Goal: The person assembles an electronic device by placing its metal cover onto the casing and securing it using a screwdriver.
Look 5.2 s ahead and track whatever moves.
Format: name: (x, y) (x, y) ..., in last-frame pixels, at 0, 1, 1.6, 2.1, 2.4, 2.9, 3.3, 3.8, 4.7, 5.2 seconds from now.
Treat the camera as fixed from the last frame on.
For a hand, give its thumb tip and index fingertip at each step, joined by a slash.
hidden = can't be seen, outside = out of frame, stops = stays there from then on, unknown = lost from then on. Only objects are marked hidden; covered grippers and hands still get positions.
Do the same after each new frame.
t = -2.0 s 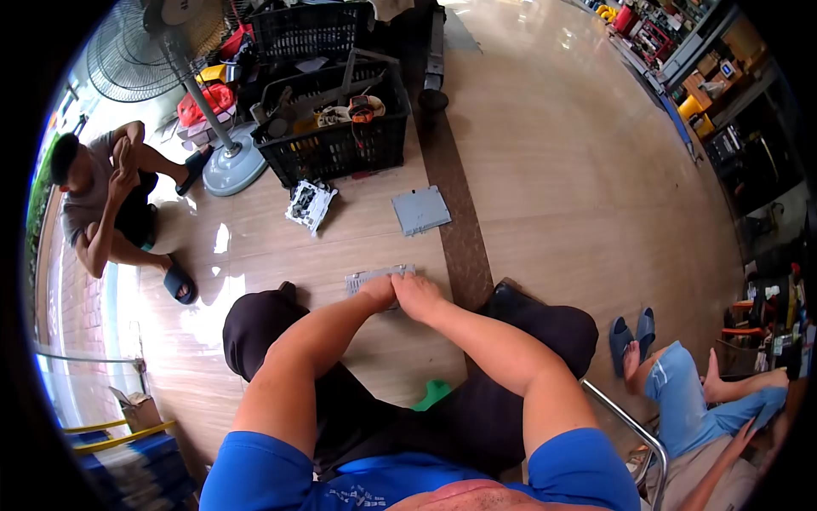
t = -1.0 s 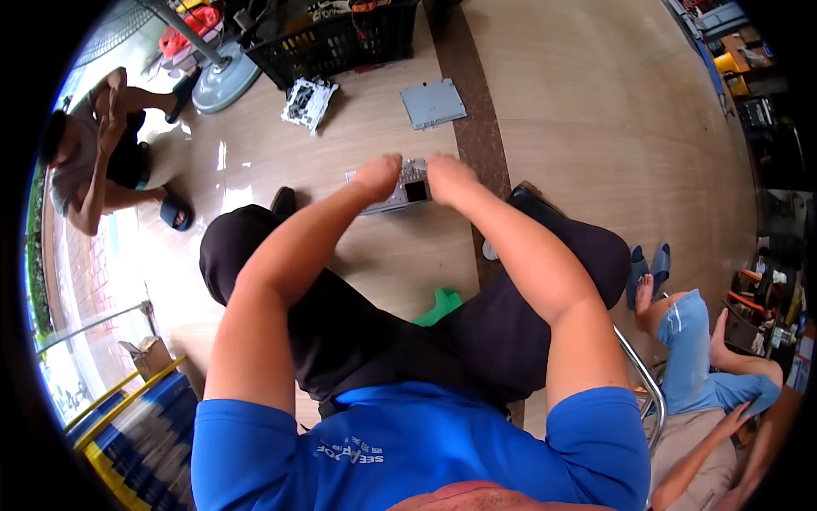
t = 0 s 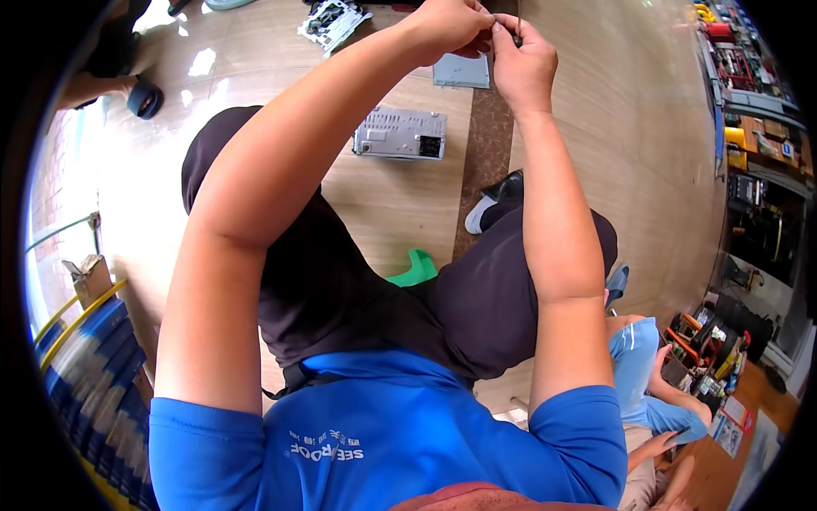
small screwdriver: (520, 28) (499, 17) (479, 64) (464, 72) (465, 74) (470, 72) (472, 73) (470, 64) (482, 19) (486, 18)
left hand: (494, 19)/(491, 30) (446, 14)/(438, 23) (332, 26)/(325, 13) (360, 58)/(375, 35) (374, 59)/(390, 39) (367, 60)/(377, 45) (369, 60)/(378, 46) (370, 65)/(382, 48) (364, 47)/(369, 30) outside/(450, 15)
right hand: (493, 24)/(493, 22) (471, 17)/(471, 14) (470, 75)/(473, 74) (459, 80)/(462, 79) (459, 80)/(461, 78) (462, 77)/(463, 78) (463, 79)/(465, 80) (463, 70)/(464, 69) (464, 29)/(464, 29) outside

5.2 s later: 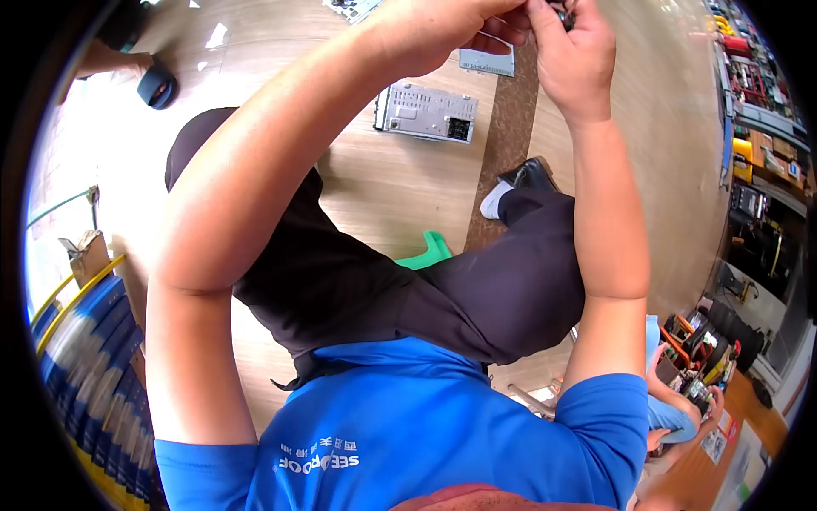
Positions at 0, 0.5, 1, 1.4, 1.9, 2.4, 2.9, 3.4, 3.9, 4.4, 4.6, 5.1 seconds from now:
small screwdriver: (566, 19) (552, 60) (554, 60) (550, 59) (555, 56) (545, 61) (455, 111) (454, 114) (457, 108) (467, 103) (476, 97) (467, 123)
left hand: outside/(528, 8) (519, 39)/(498, 53) (512, 28)/(503, 46) (507, 30)/(503, 53) (507, 31)/(505, 56) (498, 34)/(488, 62) (469, 1)/(458, 30) outside/(450, 20) (465, 6)/(453, 21) (464, 13)/(453, 31) (476, 15)/(463, 29) (465, 27)/(454, 25)
right hand: outside (526, 49)/(522, 42) (522, 49)/(527, 42) (514, 49)/(514, 48) (512, 49)/(515, 43) (503, 53)/(505, 50) (453, 121)/(456, 119) (450, 121)/(455, 120) (448, 120)/(455, 116) (451, 119)/(468, 122) (468, 111)/(474, 106) (476, 126)/(476, 122)

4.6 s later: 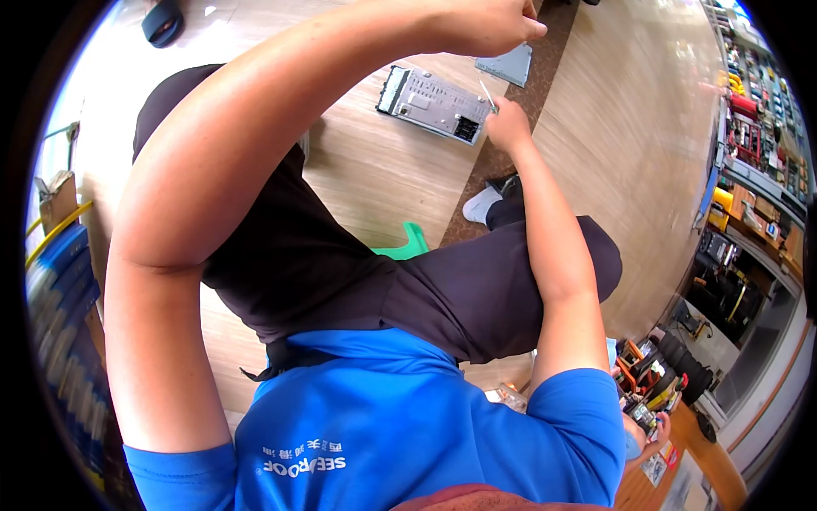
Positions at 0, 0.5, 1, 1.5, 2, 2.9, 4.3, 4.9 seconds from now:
small screwdriver: (492, 101) (481, 125) (478, 125) (476, 125) stops
left hand: (549, 33)/(525, 39) (528, 39)/(512, 31) (483, 86)/(485, 66) (457, 98)/(452, 83) (381, 117)/(399, 107) (371, 124)/(388, 112) (373, 121)/(395, 107) (375, 125)/(395, 119)
right hand: (481, 112)/(487, 109) (490, 130)/(489, 126) (489, 132)/(486, 133) (485, 132)/(484, 129) (479, 132)/(483, 133) (480, 123)/(483, 121) (480, 130)/(481, 131) (482, 129)/(483, 131)

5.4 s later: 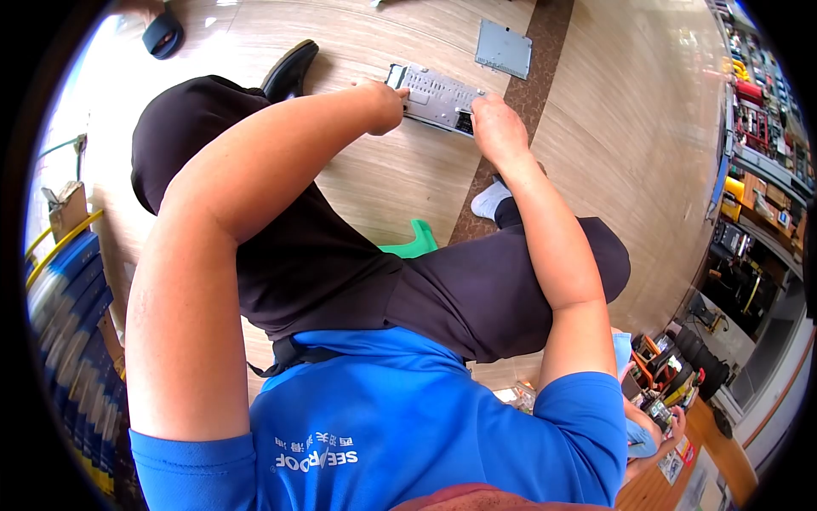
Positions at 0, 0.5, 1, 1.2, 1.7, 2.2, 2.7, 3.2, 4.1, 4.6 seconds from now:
left hand: (371, 118)/(392, 104) (373, 121)/(390, 108) (427, 117)/(451, 100) (431, 116)/(452, 110) stops

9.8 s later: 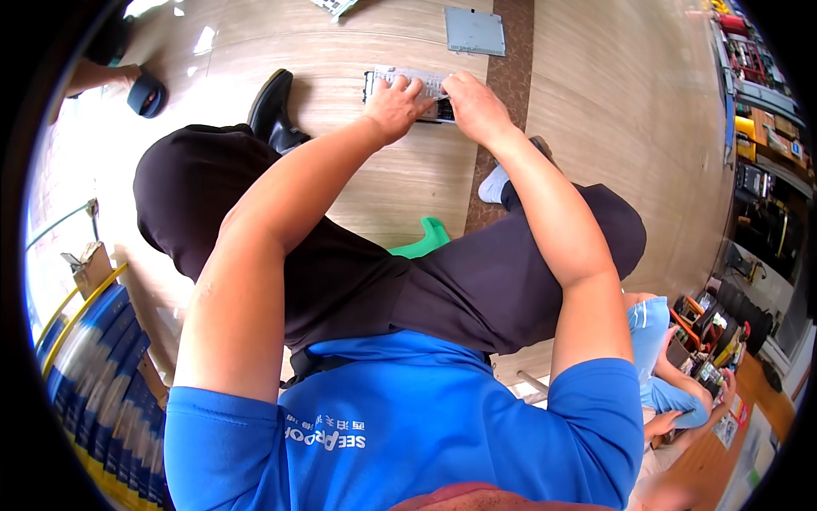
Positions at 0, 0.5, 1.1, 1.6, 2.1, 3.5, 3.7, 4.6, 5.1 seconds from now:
small screwdriver: (443, 97) (448, 95) (447, 95) (445, 97) (446, 96) (442, 97) (444, 95) (459, 85) (458, 84)
left hand: (411, 112)/(430, 100) (411, 111)/(432, 101) (412, 112)/(432, 101) (411, 112)/(432, 101) (413, 113)/(430, 103) (413, 114)/(430, 104) (412, 112)/(421, 103) (431, 102)/(431, 99) (439, 98)/(440, 84)
right hand: (453, 95)/(448, 88) (458, 95)/(456, 89) (458, 97)/(454, 90) (451, 96)/(450, 87) (450, 98)/(452, 85) (453, 99)/(450, 97) (454, 98)/(455, 92) (473, 90)/(463, 80) (467, 88)/(462, 79)

